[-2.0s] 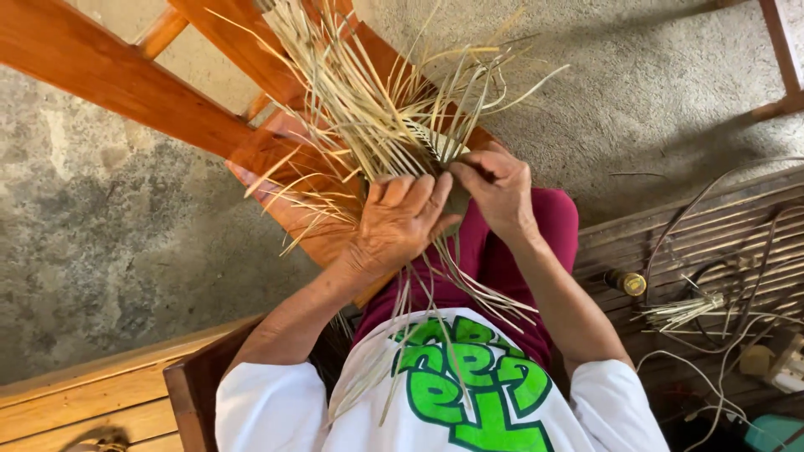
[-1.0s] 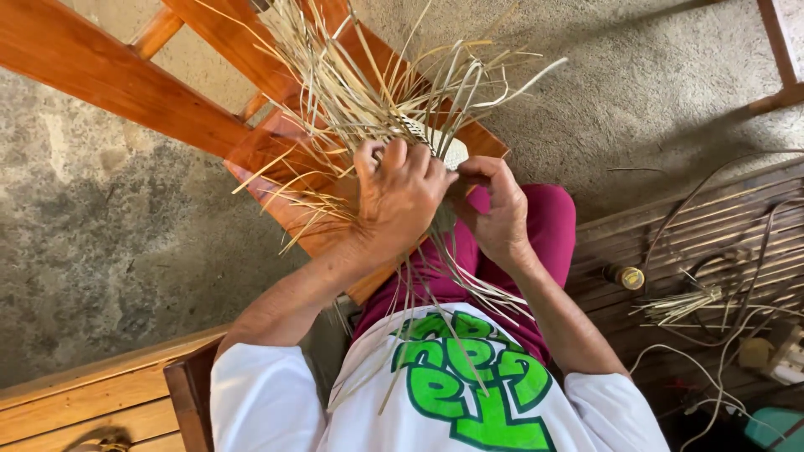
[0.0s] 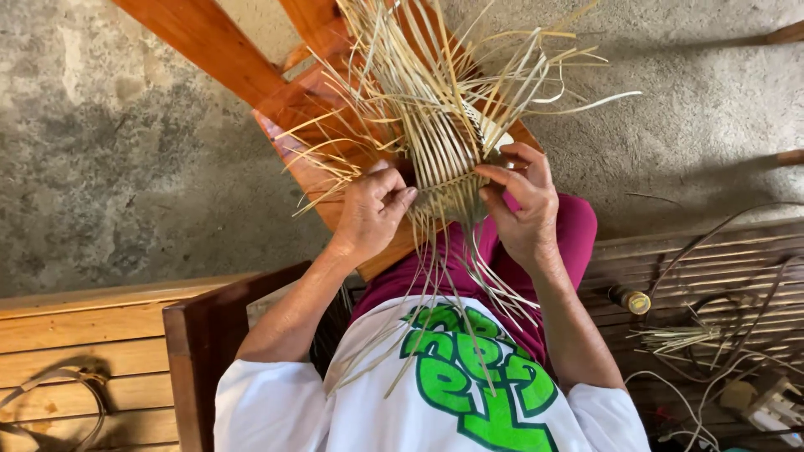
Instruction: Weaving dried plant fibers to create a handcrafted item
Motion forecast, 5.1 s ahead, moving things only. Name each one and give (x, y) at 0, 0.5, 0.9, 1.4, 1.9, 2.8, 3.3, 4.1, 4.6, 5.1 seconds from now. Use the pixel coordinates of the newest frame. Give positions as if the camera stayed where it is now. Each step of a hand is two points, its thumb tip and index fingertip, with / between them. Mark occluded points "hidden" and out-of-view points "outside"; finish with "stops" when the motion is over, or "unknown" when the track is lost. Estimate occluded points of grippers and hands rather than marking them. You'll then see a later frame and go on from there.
left hand: (415, 191)/(402, 201) (354, 178)/(362, 165) (373, 260)/(394, 233) (431, 200)/(411, 189) (422, 191)/(406, 188) (430, 196)/(410, 177) (416, 194)/(407, 190) (416, 188)/(421, 187) (414, 196)/(411, 185) (428, 198)/(418, 189)
right hand: (481, 186)/(479, 167) (426, 187)/(479, 118) (429, 188)/(482, 120) (430, 187)/(480, 122) (492, 206)/(534, 148) (446, 204)/(447, 186) (441, 219)/(464, 176) (419, 136)/(442, 132) (403, 191)/(433, 177) (432, 179)/(427, 176)

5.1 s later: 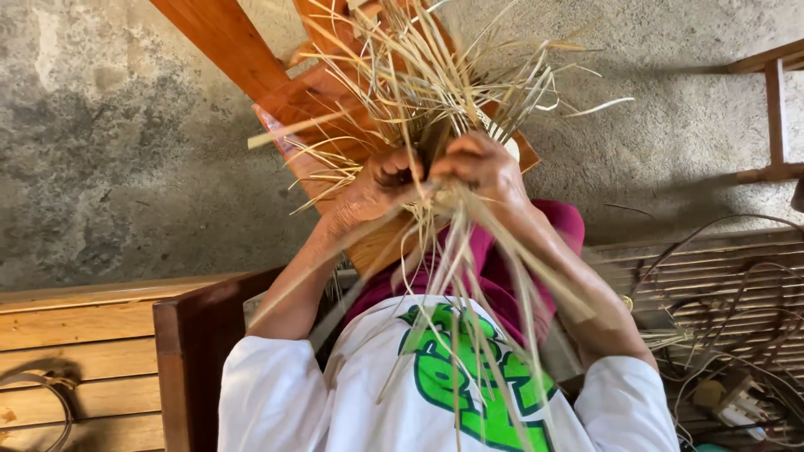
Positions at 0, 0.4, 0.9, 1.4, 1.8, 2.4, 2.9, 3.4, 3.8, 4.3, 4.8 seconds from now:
partly woven straw basket with loose strands: (452, 163) (455, 161) (457, 157) (459, 156) (462, 156) (464, 155) (462, 153) (462, 158) (466, 155) stops
left hand: (436, 194)/(427, 184) (434, 190)/(422, 189) (443, 184)/(422, 179) (446, 181)/(423, 181) (456, 179)/(427, 179) (470, 171)/(445, 176) (470, 173)/(456, 166) (470, 182)/(437, 129) (465, 176)/(438, 113) (454, 144)/(451, 126) (485, 178)/(472, 130)
right hand: (442, 175)/(436, 172) (446, 206)/(440, 200) (449, 206)/(449, 199) (459, 200)/(463, 194) (461, 202)/(468, 194) (466, 199)/(467, 197) (458, 161)/(468, 128) (467, 177)/(475, 156) (472, 198)/(474, 193) (473, 190)/(479, 191) (480, 187)/(487, 192)

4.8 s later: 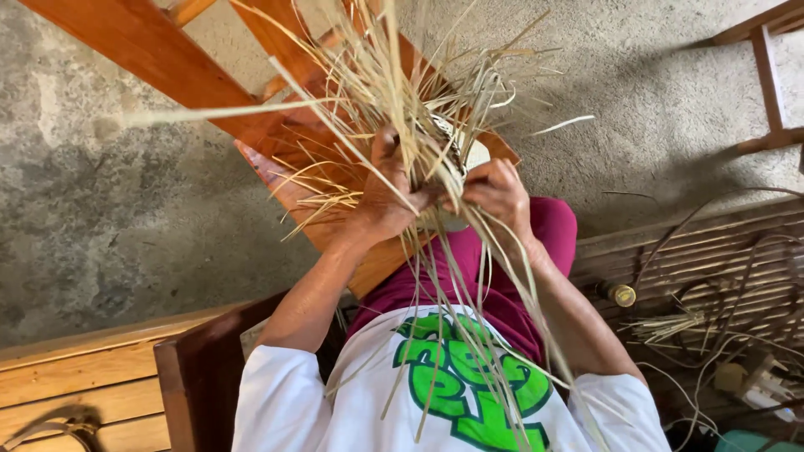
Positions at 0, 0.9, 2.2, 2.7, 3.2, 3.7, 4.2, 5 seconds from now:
left hand: (458, 191)/(438, 147) (452, 193)/(421, 132) (453, 187)/(447, 157) (455, 186)/(452, 159) (455, 186)/(447, 161) (467, 187)/(459, 160) (400, 69)/(372, 62) (471, 214)/(465, 198)
right hand: (456, 199)/(464, 203) (455, 180)/(458, 168) (467, 173)/(470, 172) (471, 199)/(476, 194) (483, 201)/(488, 200) (483, 175)/(482, 178) (440, 274)/(430, 272) (471, 151)/(477, 158)

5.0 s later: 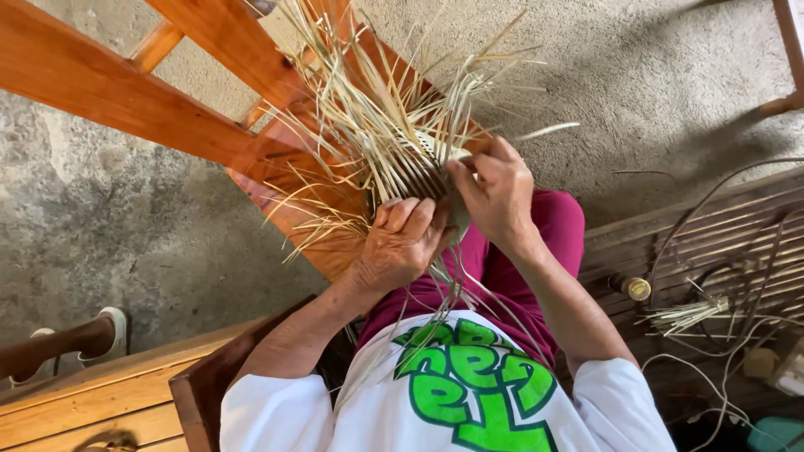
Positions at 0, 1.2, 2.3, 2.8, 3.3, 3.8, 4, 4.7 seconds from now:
partly woven straw basket with loose strands: (420, 178) (420, 188) (423, 186) (421, 187) (422, 188) (411, 197) stops
left hand: (456, 228)/(448, 213) (461, 234)/(468, 223) (438, 188)/(435, 189) (442, 181)/(420, 183) (439, 187)/(438, 189) (384, 223)/(379, 223) stops
right hand: (450, 163)/(459, 168) (473, 192)/(476, 179) (458, 206)/(468, 173) (447, 211)/(462, 170) (445, 212)/(462, 167) (445, 213)/(435, 193) (445, 212)/(436, 194) (404, 234)/(397, 221)

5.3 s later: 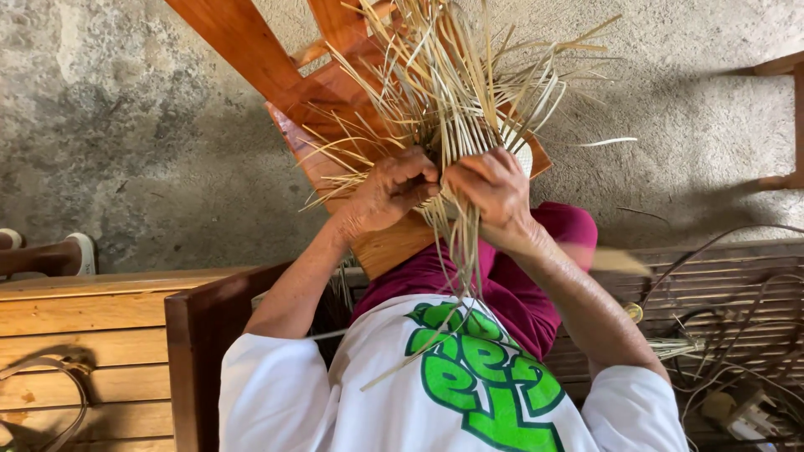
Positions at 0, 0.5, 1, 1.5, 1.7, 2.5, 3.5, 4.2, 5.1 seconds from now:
left hand: (440, 190)/(437, 185) (439, 191)/(437, 185) (439, 192)/(440, 179) (448, 192)/(434, 181) (449, 187)/(433, 179) (452, 189)/(434, 181) (456, 182)/(433, 180) (476, 177)/(460, 180) (478, 189)/(471, 112)
right hand: (451, 177)/(449, 177) (443, 162)/(460, 154) (449, 216)/(454, 202) (446, 187)/(446, 181) (448, 194)/(450, 194) (454, 198)/(453, 192) (467, 195)/(470, 194) (476, 169)/(473, 164) (474, 167)/(482, 125)

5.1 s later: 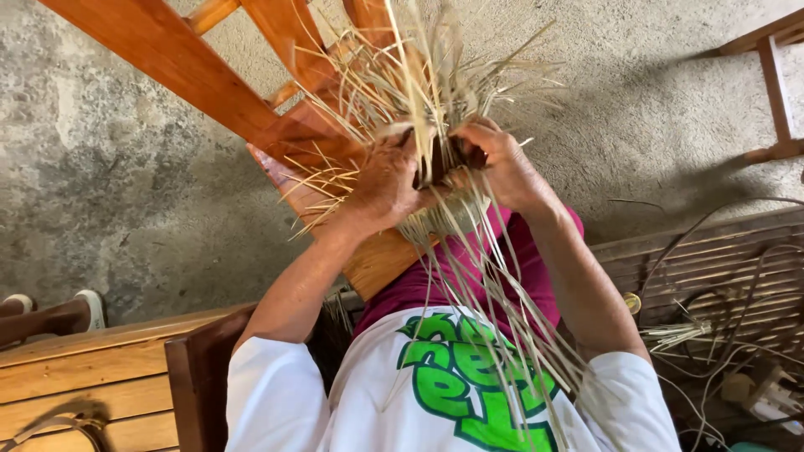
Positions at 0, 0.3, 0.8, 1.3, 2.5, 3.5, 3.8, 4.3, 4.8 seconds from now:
left hand: (450, 198)/(431, 126) (440, 199)/(424, 140) (446, 188)/(434, 153) (452, 185)/(445, 160) (453, 178)/(448, 156) (462, 177)/(465, 173) (462, 156)/(459, 153) (387, 75)/(333, 40) (412, 203)/(399, 196)
right hand: (443, 177)/(445, 137) (448, 179)/(454, 141) (445, 184)/(454, 175) (462, 178)/(464, 168) (477, 184)/(478, 188) (477, 192)/(478, 183) (467, 194)/(462, 197) (466, 265)/(450, 257) (454, 198)/(476, 192)

